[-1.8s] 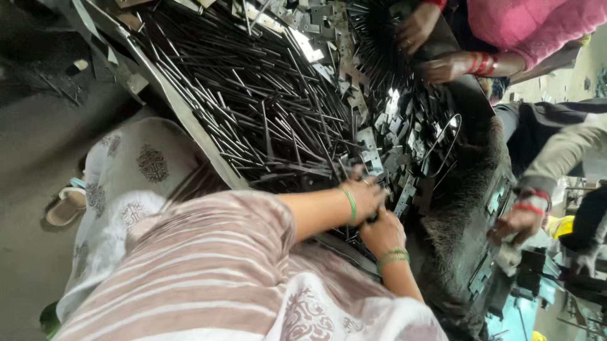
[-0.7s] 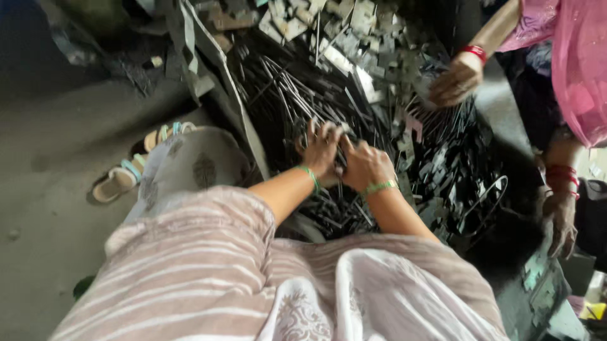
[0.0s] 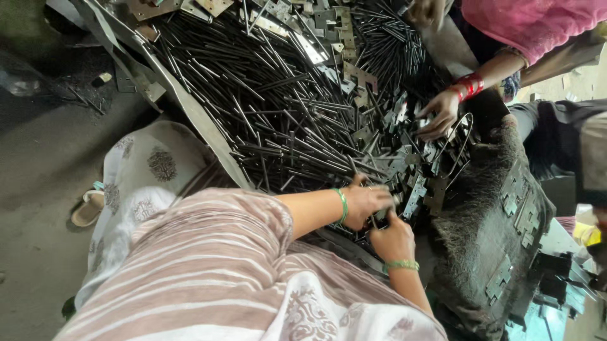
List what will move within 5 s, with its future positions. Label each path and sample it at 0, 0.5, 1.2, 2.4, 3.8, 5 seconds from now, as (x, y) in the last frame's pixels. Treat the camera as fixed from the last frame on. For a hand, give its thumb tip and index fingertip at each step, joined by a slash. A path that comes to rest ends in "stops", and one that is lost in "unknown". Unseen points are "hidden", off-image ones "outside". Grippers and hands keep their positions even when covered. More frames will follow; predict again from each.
bent metal rod tool: hidden (353, 142) hidden (342, 144) (318, 33) (316, 68)
left hand: (357, 218)/(397, 200) (227, 73)/(218, 33) (229, 68)/(234, 44) (240, 72)/(233, 42) (230, 73)/(230, 39) (234, 69)/(235, 43)
right hand: (373, 224)/(389, 209) (354, 181)/(372, 155) (303, 26)/outside (386, 204)/(376, 157) (339, 84)/(334, 33) (354, 98)/(340, 56)

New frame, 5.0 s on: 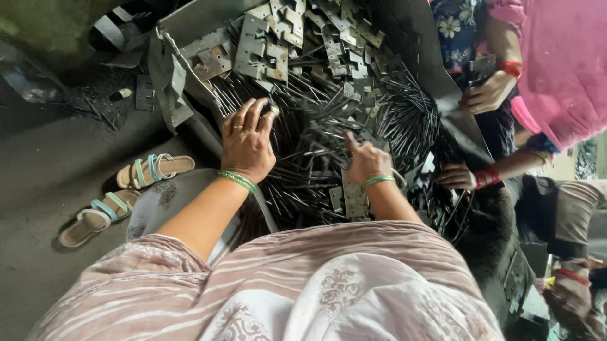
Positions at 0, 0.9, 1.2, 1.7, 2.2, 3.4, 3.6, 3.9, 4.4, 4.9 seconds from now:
bent metal rod tool: (327, 133) (399, 121) (345, 15) (315, 59) (366, 200) (313, 158) (337, 180) (363, 219) (262, 90) (279, 119)
left hand: (266, 131)/(273, 111) (266, 128)/(276, 107) (271, 135)/(283, 110) (264, 130)/(277, 105) (263, 129)/(271, 107) (274, 126)/(271, 99) (295, 171)/(307, 156) (295, 177)/(311, 162) (279, 149)/(278, 130) (274, 149)/(268, 125)
right hand: (358, 164)/(350, 127) (385, 162)/(387, 142) (330, 57)/(343, 55) (332, 124)/(342, 86) (391, 256)/(398, 217) (339, 194)/(338, 147) (360, 226)/(361, 179) (389, 269)/(387, 234) (299, 138)/(302, 90) (315, 157)/(302, 116)

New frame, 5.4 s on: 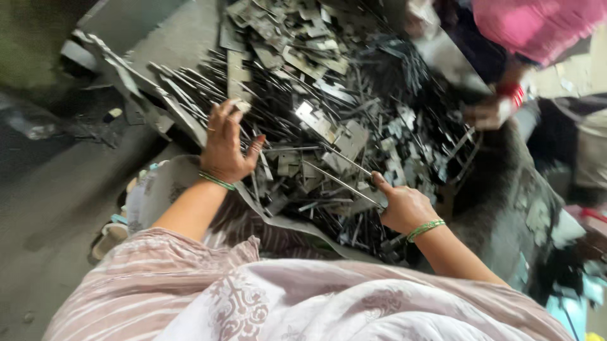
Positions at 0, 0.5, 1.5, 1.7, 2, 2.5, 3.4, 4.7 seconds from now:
bent metal rod tool: (341, 172) (369, 236) (429, 212) (403, 227) (422, 236) (322, 134) (225, 123) (225, 123)
metal hinge leaf: hidden hidden hidden hidden hidden hidden (327, 181) (333, 143)
left hand: (262, 135)/(243, 107) (310, 217)/(317, 181) (310, 199)/(309, 160) (309, 201)/(310, 161) (318, 213)/(322, 176) (336, 205)/(337, 170) (334, 173)/(341, 166) (361, 150)/(363, 147)
right hand: (389, 214)/(374, 172) (389, 286)/(391, 249) (409, 240)/(425, 234) (395, 270)/(407, 249) (406, 286)/(423, 264) (340, 194)/(350, 164) (421, 245)/(433, 234) (433, 232)/(434, 225)

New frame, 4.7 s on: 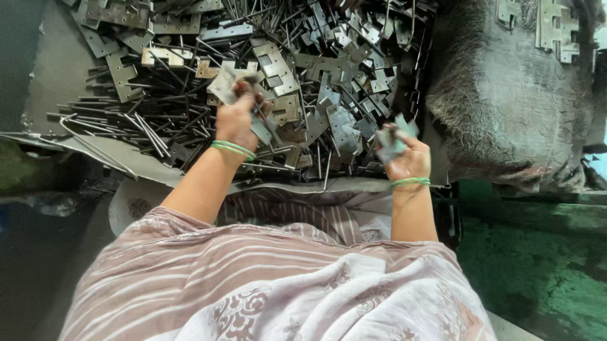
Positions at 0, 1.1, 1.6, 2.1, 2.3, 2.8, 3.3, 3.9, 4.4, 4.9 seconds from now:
metal hinge leaf: (239, 97) (490, 90) (490, 90) hidden hidden hidden hidden hidden hidden hidden
metal hinge leaf: (396, 137) (502, 94) (502, 94) hidden hidden hidden hidden hidden hidden hidden
metal hinge leaf: hidden (259, 115) (270, 112) (184, 94) (230, 118) (397, 87) (503, 98) (503, 98) (503, 98) hidden
metal hinge leaf: hidden hidden (417, 95) (384, 110) (370, 116) (403, 93) (513, 100) (513, 100) (513, 100) hidden
metal hinge leaf: hidden hidden hidden hidden hidden hidden hidden (222, 57) (275, 146) (304, 141)
metal hinge leaf: hidden hidden hidden hidden hidden hidden hidden (358, 141) (398, 132) (310, 146)
left hand: (256, 89)/(259, 85) (281, 137)/(293, 117) (249, 123)/(246, 115) (207, 121)/(192, 59) (243, 120)/(248, 92) (308, 131)/(295, 100) (283, 126)/(291, 114) (214, 81)/(201, 57) (269, 143)/(277, 132) (303, 112)/(309, 117)
right hand: (400, 131)/(401, 121) (372, 110)/(388, 90) (408, 97)/(411, 83) (370, 124)/(370, 117) (363, 136)/(364, 121) (407, 112)/(407, 95) (389, 120)/(393, 108) (365, 144)/(370, 129) (399, 153)/(399, 137) (314, 155)/(313, 123)

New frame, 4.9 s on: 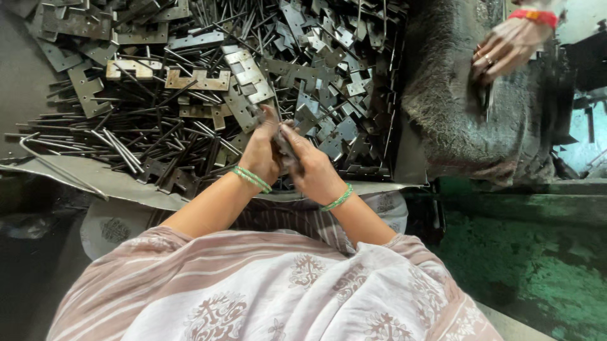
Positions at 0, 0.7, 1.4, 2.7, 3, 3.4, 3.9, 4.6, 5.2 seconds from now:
metal hinge leaf: (281, 145) (458, 97) hidden hidden hidden hidden hidden hidden hidden
metal hinge leaf: (287, 150) (468, 99) hidden hidden hidden hidden hidden hidden hidden
metal hinge leaf: hidden hidden (241, 156) (463, 96) stops
metal hinge leaf: hidden hidden (342, 144) (474, 100) stops
metal hinge leaf: hidden hidden hidden hidden (205, 61) (257, 106) (272, 149) (186, 95) (282, 140)
metal hinge leaf: hidden hidden hidden hidden hidden (387, 130) (384, 145) (369, 145) (290, 148)
left hand: (278, 115)/(285, 120) (270, 133)/(267, 120) (231, 152)/(243, 146) (264, 115)/(264, 107) (195, 55)/(183, 31) (262, 118)/(264, 110) (263, 147)/(272, 129) (193, 85)/(197, 82) (270, 114)/(279, 116)
right hand: (292, 159)/(288, 126) (368, 126)/(378, 105) (357, 134)/(355, 125) (391, 110)/(405, 111) (351, 143)/(362, 139) (401, 126)/(405, 114) (400, 128)/(394, 129) (377, 135)/(370, 131) (299, 161)/(290, 124)

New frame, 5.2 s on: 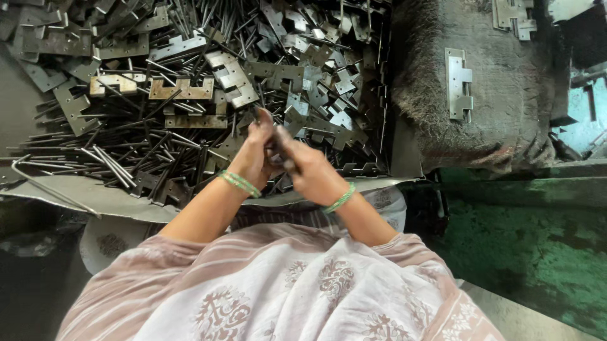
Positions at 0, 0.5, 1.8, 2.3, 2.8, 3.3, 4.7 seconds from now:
metal hinge leaf: (275, 144) (374, 95) (459, 94) hidden hidden hidden hidden
metal hinge leaf: (283, 152) (380, 101) (468, 104) hidden hidden hidden hidden
metal hinge leaf: hidden hidden hidden (275, 107) (252, 128) (320, 138) (445, 93)
metal hinge leaf: hidden hidden (356, 139) (395, 147) (342, 120) (326, 147) (456, 97)
left hand: (261, 118)/(271, 119) (252, 145)/(240, 123) (261, 111)/(269, 111) (262, 97)/(277, 90) (259, 147)/(261, 113) (254, 178)/(249, 137) (227, 152)/(230, 149)
right hand: (293, 163)/(281, 127) (377, 125)/(390, 98) (383, 143)/(376, 134) (417, 130)/(418, 131) (334, 119)/(347, 86) (335, 153)/(325, 128) (373, 130)/(373, 122)

